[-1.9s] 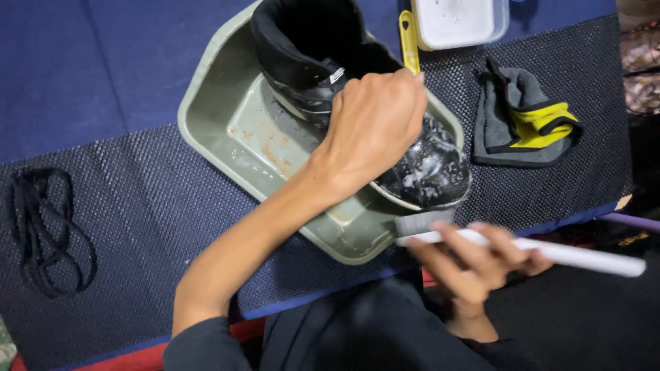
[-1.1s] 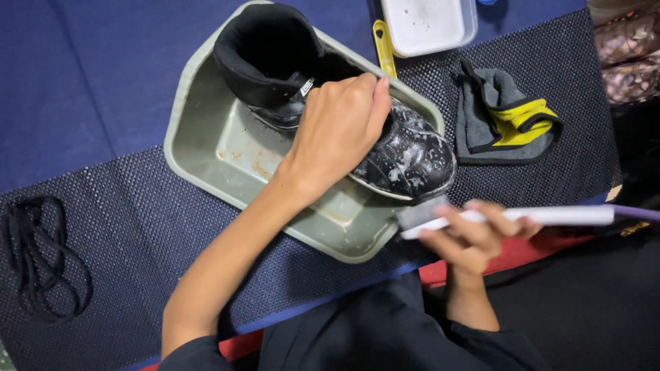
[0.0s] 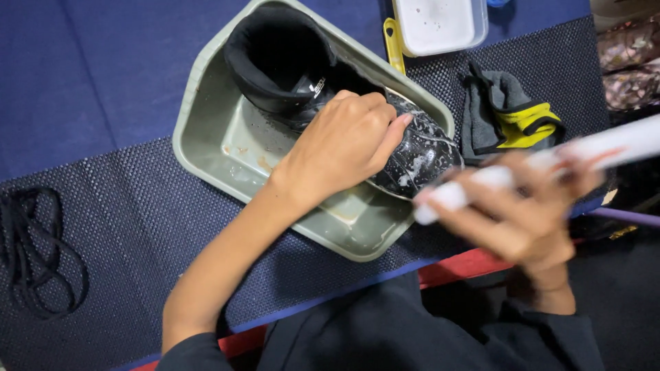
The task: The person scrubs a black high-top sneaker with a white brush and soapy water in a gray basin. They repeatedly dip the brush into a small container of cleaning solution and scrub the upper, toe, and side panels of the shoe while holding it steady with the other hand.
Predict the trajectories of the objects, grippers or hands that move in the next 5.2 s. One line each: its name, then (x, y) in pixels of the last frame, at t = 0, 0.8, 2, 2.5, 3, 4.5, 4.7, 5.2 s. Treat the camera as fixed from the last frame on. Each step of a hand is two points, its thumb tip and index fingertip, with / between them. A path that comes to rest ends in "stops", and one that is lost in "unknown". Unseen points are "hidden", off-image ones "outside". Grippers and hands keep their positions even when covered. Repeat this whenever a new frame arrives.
black high-top sneaker: (338, 105) (332, 117) (314, 145) (308, 145) (303, 139) (318, 143) (326, 141) (317, 162)
white long-handled scrub brush: (547, 165) (529, 168) (450, 136) (434, 154) (412, 146) (457, 218) (459, 208) (448, 207)
gray plastic basin: (309, 129) (309, 129) (309, 129) (309, 129) (309, 129) (309, 129) (309, 129) (324, 153)
left hand: (409, 120)/(381, 136) (385, 117)/(348, 140) (365, 144)/(344, 165) (358, 142)/(331, 169) (356, 140)/(328, 168) (366, 143)/(340, 165) (348, 156)/(330, 178) (336, 183)/(308, 203)
right hand: (433, 190)/(431, 191) (471, 259)/(421, 222) (417, 192)/(378, 176) (387, 262)/(354, 215) (345, 215)/(328, 224) (414, 278)/(411, 272) (430, 289)/(413, 260) (388, 260)/(390, 259)

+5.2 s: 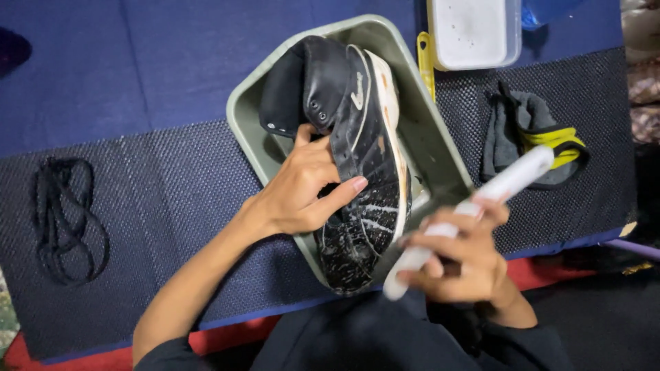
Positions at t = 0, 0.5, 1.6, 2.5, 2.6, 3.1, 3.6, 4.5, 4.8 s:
black high-top sneaker: (345, 160) (344, 163) (339, 159) (332, 166) (336, 165) (344, 159) (337, 159) (343, 156) (343, 156)
white long-handled scrub brush: (469, 216) (456, 210) (447, 174) (438, 167) (449, 160) (455, 139) (451, 167) (478, 180) (468, 195)
left hand: (362, 182)/(332, 199) (367, 181)/(332, 199) (369, 176)/(337, 195) (311, 158)/(341, 145) (341, 153)/(362, 151) (363, 137)/(378, 153) (379, 141)/(372, 149) (374, 128)/(355, 150) (368, 128)/(345, 156)
right hand: (405, 263)/(405, 263) (403, 261)/(394, 279) (397, 222)/(361, 232) (401, 216)/(383, 225) (414, 243)/(388, 212) (396, 189)/(372, 181) (421, 246)/(397, 218) (442, 232)/(427, 226) (429, 230)/(411, 254)

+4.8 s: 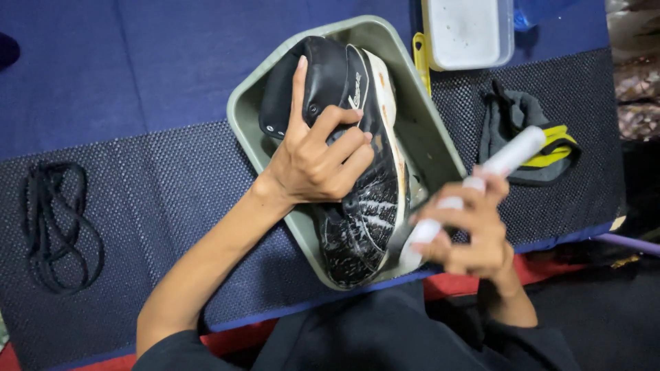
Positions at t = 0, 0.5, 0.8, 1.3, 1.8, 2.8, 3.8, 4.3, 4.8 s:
white long-handled scrub brush: (469, 194) (475, 184) (474, 190) (479, 176) (469, 171) (513, 195) (477, 178) (458, 184) (475, 209)
right hand: (430, 229)/(413, 253) (429, 228)/(419, 247) (424, 235)/(423, 221) (451, 221)/(423, 210) (447, 218)/(421, 206) (456, 199)/(418, 189) (432, 207)/(387, 178) (408, 213)/(363, 186) (427, 236)/(397, 223)

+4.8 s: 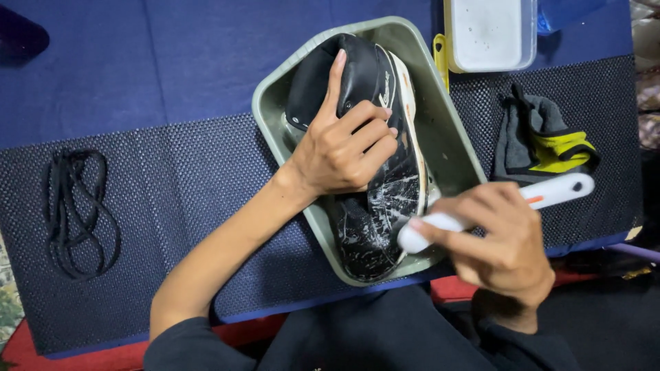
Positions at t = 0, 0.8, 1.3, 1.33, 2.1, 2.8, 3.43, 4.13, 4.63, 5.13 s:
black high-top sneaker: (363, 153) (360, 156) (358, 157) (358, 157) (361, 155) (389, 181) (380, 160) stops
white long-handled scrub brush: (495, 210) (489, 182) (489, 153) (490, 151) (501, 197) (595, 120) (571, 51) (570, 44) (549, 50) (545, 54)
left hand: (395, 121)/(375, 147) (393, 127)/(377, 144) (392, 133)/(379, 143) (391, 132)/(379, 144) (387, 133)/(380, 145) (391, 124)/(398, 147) (394, 116)/(401, 129) (393, 113)/(404, 129) (395, 110)/(407, 133) (414, 110)/(422, 135)
right hand: (445, 235)/(414, 222) (418, 216)/(396, 206) (415, 179)/(386, 177) (409, 191)/(383, 188) (466, 272)/(434, 225) (545, 102)/(572, 80) (530, 49)/(515, 17) (546, 30)/outside (534, 43)/(535, 8) (531, 39)/(546, 14)

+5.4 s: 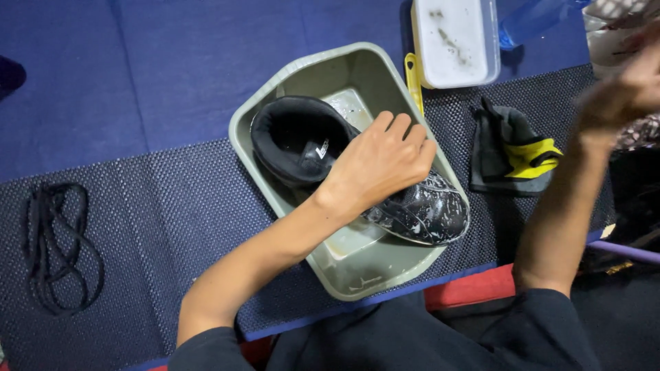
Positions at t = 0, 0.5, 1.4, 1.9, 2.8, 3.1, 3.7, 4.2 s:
white long-handled scrub brush: hidden hidden (544, 133) (510, 128) (522, 150) (510, 191) (548, 228) (550, 243)
right hand: (652, 53)/(644, 22) (597, 42)/(597, 44) (522, 144)/(519, 123) (460, 188)/(438, 193) (458, 263)/(445, 229) (438, 247)/(434, 246) (437, 250)/(453, 246) (451, 255)/(450, 268)

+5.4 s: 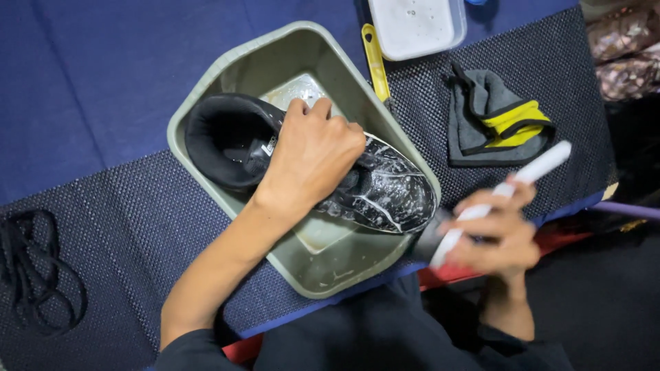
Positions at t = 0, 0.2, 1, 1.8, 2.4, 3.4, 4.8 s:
black high-top sneaker: (309, 167) (305, 169) (296, 182) (294, 181) (296, 181) (293, 186) (280, 191)
white long-handled scrub brush: (495, 202) (493, 208) (478, 196) (458, 147) (443, 121) (432, 128) (398, 120)
left hand: (337, 135)/(339, 147) (329, 138)/(332, 156) (308, 185)/(321, 174) (310, 203)/(307, 180) (304, 196)/(302, 180) (310, 227)/(300, 187) (284, 180)/(298, 172)
right hand: (443, 246)/(440, 258) (444, 255)/(443, 259) (455, 249)/(442, 234) (438, 222)/(425, 221) (424, 212)/(397, 192) (399, 184)/(391, 186) (348, 187)/(332, 192)

